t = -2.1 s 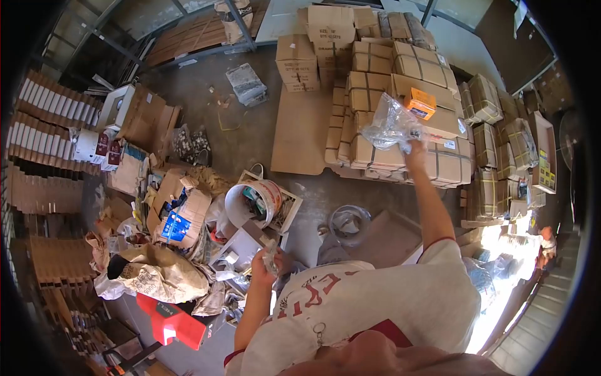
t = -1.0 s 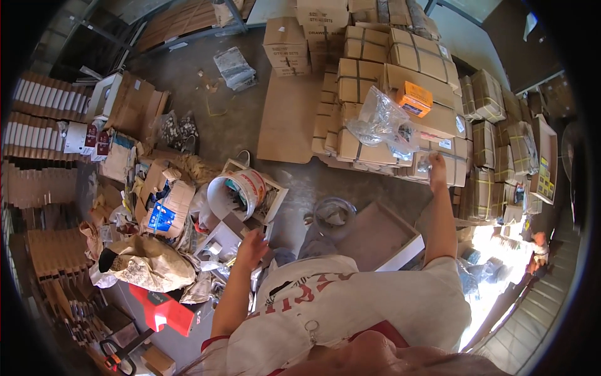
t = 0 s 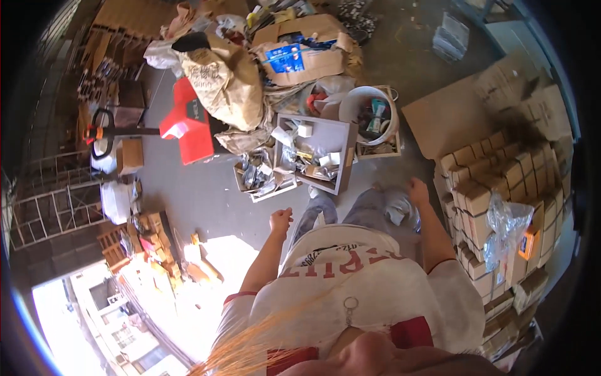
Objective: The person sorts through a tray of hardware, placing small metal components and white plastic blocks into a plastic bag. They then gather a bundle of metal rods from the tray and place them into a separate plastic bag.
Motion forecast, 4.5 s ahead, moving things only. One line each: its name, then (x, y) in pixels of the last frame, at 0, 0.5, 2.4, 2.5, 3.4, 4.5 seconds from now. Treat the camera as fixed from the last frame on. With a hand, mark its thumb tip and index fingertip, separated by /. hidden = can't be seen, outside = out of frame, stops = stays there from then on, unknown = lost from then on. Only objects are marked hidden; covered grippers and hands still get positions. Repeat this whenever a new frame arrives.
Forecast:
left hand: (292, 211)/(291, 214) (268, 228)/(269, 228) (302, 165)/(302, 166) (300, 169)/(302, 170) (284, 179)/(286, 175) (326, 161)/(326, 157)
right hand: (405, 187)/(407, 183) (328, 174)/(326, 168) (339, 158)/(341, 159) (340, 158)/(342, 160) (317, 149)/(317, 145) (336, 170)/(334, 166)

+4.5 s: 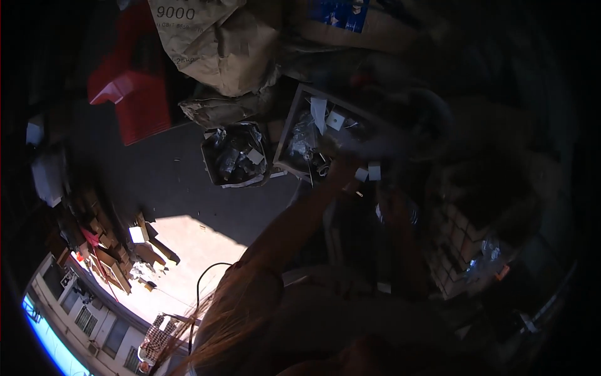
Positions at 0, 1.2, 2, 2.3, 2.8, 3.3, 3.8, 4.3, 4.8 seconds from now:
small bag of metal hardware: hidden (395, 237) (318, 330) (280, 331) (260, 328) (264, 332) (248, 326) (236, 321) (229, 324)
left hand: (352, 163)/(351, 156) (382, 244)/(389, 237) (369, 288)/(370, 288) (324, 276)/(322, 275) (321, 272)/(322, 268) (332, 267)/(332, 261) (325, 283)/(325, 274) (326, 281)/(323, 270) (334, 265)/(328, 259)
right hand: (384, 193)/(381, 186) (415, 238)/(407, 219) (323, 338)/(331, 329) (284, 335)/(290, 329) (261, 331)/(266, 327) (265, 336)/(270, 332) (248, 331)/(252, 327) (235, 328)/(241, 323) (229, 329)/(235, 325)

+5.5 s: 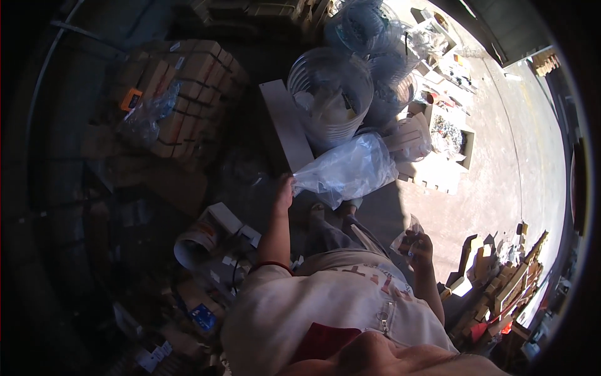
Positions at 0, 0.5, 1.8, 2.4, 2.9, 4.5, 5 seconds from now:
large clear zip bag: (343, 171) (348, 176) (278, 207) (229, 250) (183, 266) (172, 185) (152, 174)
small bag of metal hardware: (408, 239) (416, 230) (369, 208) (302, 239) (254, 246) hidden hidden
small clear bag of metal parts: (164, 104) (164, 104) (164, 104) (164, 104) (164, 104) (167, 102) (157, 146)
left hand: (296, 175)/(297, 174) (319, 182)/(326, 183) (322, 222)/(327, 222) (281, 247)/(278, 249) (214, 265)/(209, 261) (178, 207)/(162, 196) (151, 181)/(145, 170)
right hand: (418, 241)/(415, 230) (424, 217)/(413, 219) (370, 196)/(356, 187) (285, 231)/(287, 233) (240, 236)/(242, 240) (162, 96)/(164, 94) (150, 122)/(142, 128)

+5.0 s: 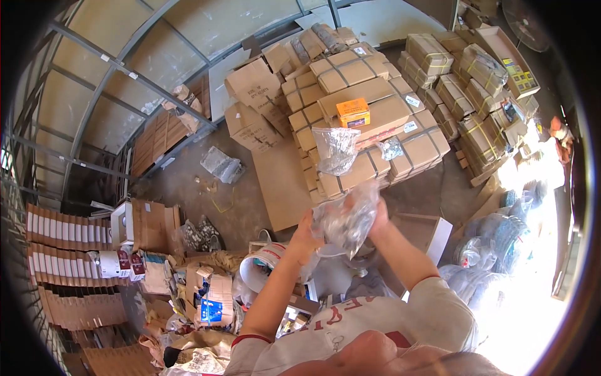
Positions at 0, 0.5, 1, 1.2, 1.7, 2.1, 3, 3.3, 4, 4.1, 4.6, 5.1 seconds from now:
large clear zip bag: (331, 240) (348, 243) (346, 247) (343, 245) (356, 235) (385, 165) (371, 140) (362, 152) stops
small packet of shiny screws: (391, 149) (391, 149) (391, 149) (390, 146) (362, 203) hidden hidden hidden hidden hidden hidden hidden
left hand: (325, 246)/(316, 214) (326, 255)/(329, 219) (323, 276)/(330, 237) (322, 273)/(329, 237) (345, 229)/(356, 194) (371, 124)/(386, 98) (301, 317)/(299, 316) (303, 347)/(303, 347) (317, 325)/(311, 325) (312, 315)/(300, 313) (292, 313)/(280, 310) (291, 320)/(292, 308)
right hand: (370, 188)/(361, 188) (337, 239)/(337, 238) (378, 158)/(391, 144) (392, 148)/(393, 146) (364, 193)/(353, 189) (386, 171)/(382, 168) (375, 135)/(372, 127) (371, 133)/(372, 126) (323, 273)/(326, 268) (330, 280)/(333, 274) (311, 313)/(306, 307) (289, 319)/(292, 313)

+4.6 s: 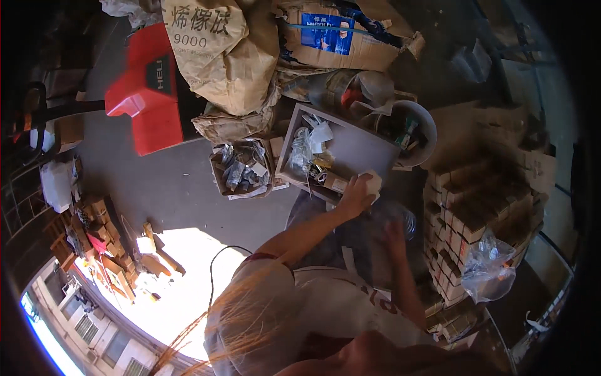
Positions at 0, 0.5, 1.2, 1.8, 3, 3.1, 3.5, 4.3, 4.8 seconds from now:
white plastic blocks: (372, 184) (376, 214) (376, 232) (395, 241) (345, 314) (340, 321) (310, 337) (247, 345) (265, 355)
left hand: (368, 197)/(369, 177) (372, 211)/(376, 196) (344, 179)/(345, 170) (365, 210)/(366, 201) (363, 308)/(360, 305) (358, 312)/(353, 311) (323, 340)/(320, 330) (254, 352)/(252, 346) (271, 354)/(271, 348)
right hand: (378, 231)/(383, 220) (379, 214)/(375, 203) (382, 232)/(376, 224) (401, 247)/(393, 229) (336, 318)/(361, 307) (335, 328)/(356, 317) (314, 342)/(321, 331) (241, 344)/(240, 339) (264, 358)/(265, 357)

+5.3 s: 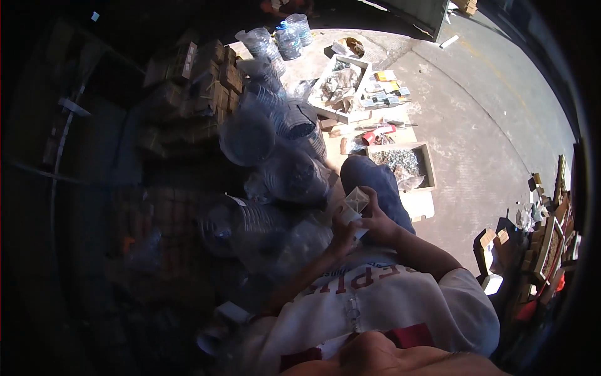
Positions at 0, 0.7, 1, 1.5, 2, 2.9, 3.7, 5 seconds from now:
white plastic blocks: (354, 211) (330, 135) (337, 124) (335, 123) (343, 149) (355, 265) (357, 347) (252, 336)
crumpled clear plastic bag: hidden (299, 100) (299, 100) (302, 92) (285, 148) (312, 269) (330, 308) hidden
left hand: (354, 222)/(346, 207) (295, 98)/(289, 96) (305, 100)/(302, 99) (298, 94)/(293, 91) (272, 169)/(270, 160) (293, 290)/(300, 274) (318, 320)/(314, 312) (260, 339)/(235, 330)
right hand: (356, 224)/(358, 188) (341, 131)/(335, 125) (346, 117)/(339, 120) (345, 116)/(338, 121) (360, 143)/(335, 132) (376, 283)/(348, 236) (375, 354)/(349, 327) (252, 330)/(244, 325)

